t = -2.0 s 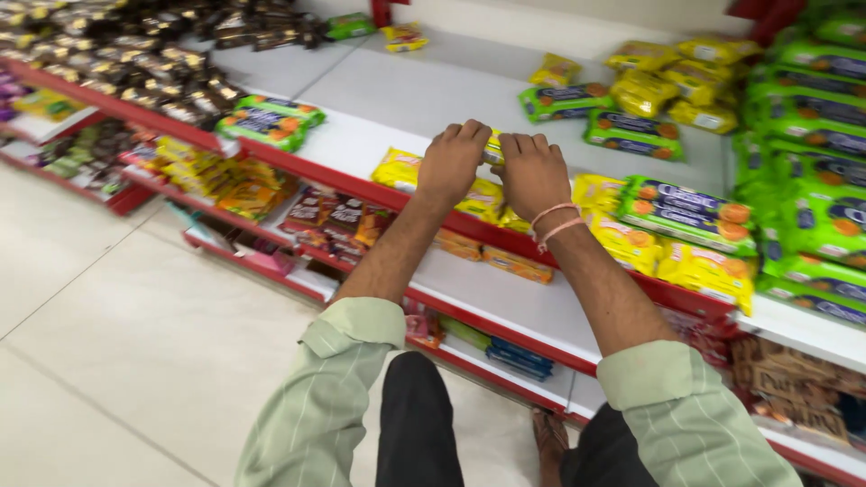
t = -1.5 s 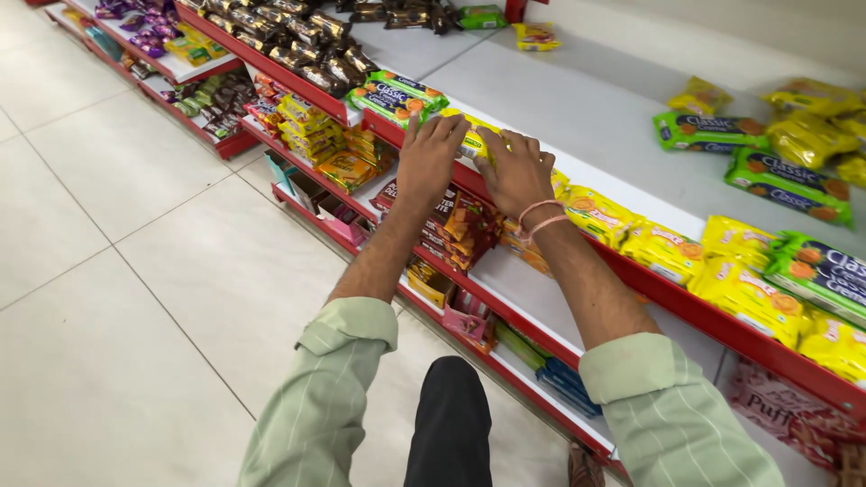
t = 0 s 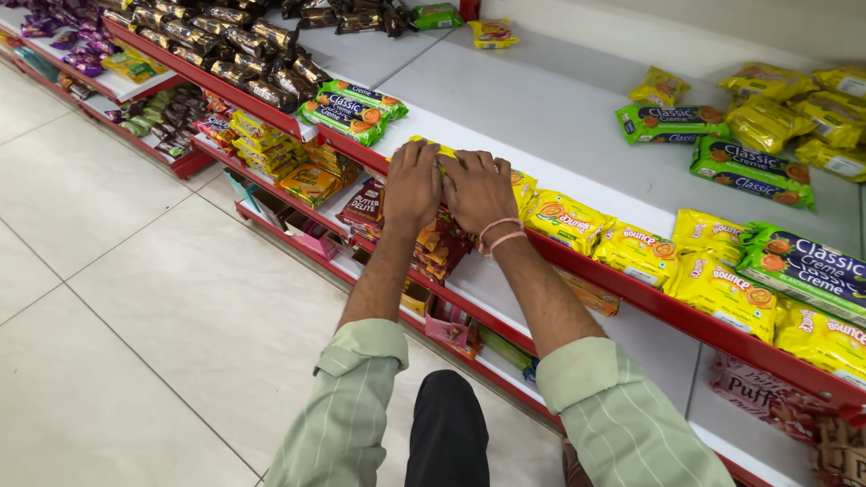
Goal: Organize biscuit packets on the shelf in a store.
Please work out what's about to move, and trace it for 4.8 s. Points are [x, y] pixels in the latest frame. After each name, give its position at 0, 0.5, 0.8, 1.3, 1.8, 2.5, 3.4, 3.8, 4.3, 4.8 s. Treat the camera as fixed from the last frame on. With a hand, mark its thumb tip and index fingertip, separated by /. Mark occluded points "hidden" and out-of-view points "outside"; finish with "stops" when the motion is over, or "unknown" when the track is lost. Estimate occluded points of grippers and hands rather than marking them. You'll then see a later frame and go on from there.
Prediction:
bunch of green Classic Creme packets: [809, 271] [809, 271] [809, 271] [809, 271] [828, 268] outside outside outside outside outside
left hand: [437, 163]/[435, 145] [450, 161]/[451, 138] [541, 165]/[547, 133] [757, 256]/[794, 197] [771, 290]/[817, 231] [856, 295]/outside outside outside outside outside
right hand: [446, 182]/[441, 158] [468, 174]/[469, 151] [551, 167]/[554, 133] [800, 249]/[831, 186] [822, 312]/[837, 239] outside outside outside outside outside

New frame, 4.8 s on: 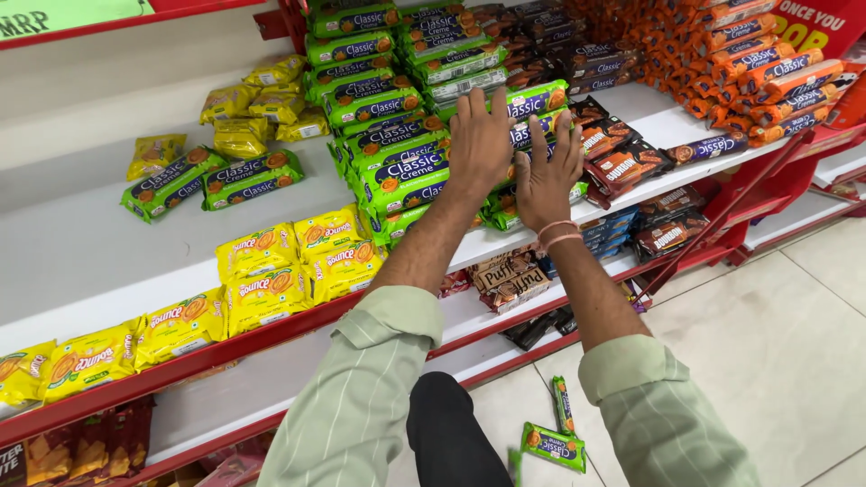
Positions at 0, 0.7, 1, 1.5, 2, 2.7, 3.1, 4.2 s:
bunch of green Classic Creme packets: [522, 115] [511, 132] [520, 130] [516, 132] [516, 136] [516, 141] [508, 145] hidden
left hand: [513, 122]/[500, 86] [469, 120]/[457, 91] [467, 128]/[474, 96] [496, 106]/[478, 90] [496, 129]/[481, 104] [472, 153]/[458, 122] [476, 170]/[463, 139] [156, 278]/[109, 236]
right hand: [518, 154]/[531, 119] [516, 160]/[532, 127] [513, 165]/[532, 130] [518, 178]/[533, 149] [513, 179]/[530, 143] [510, 182]/[532, 147] [504, 186]/[527, 148] [183, 290]/[136, 237]

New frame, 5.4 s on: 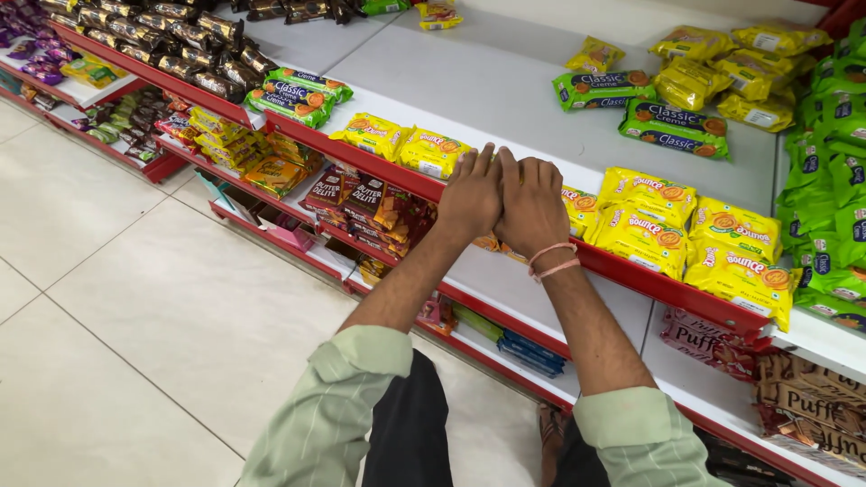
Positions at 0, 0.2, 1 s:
yellow Bounce biscuit packet: [501, 184] [502, 176] [534, 144]
left hand: [500, 185]/[497, 151] [503, 175]/[503, 141] [525, 159]/[522, 132]
right hand: [498, 210]/[504, 149] [491, 214]/[509, 145] [519, 204]/[531, 140]

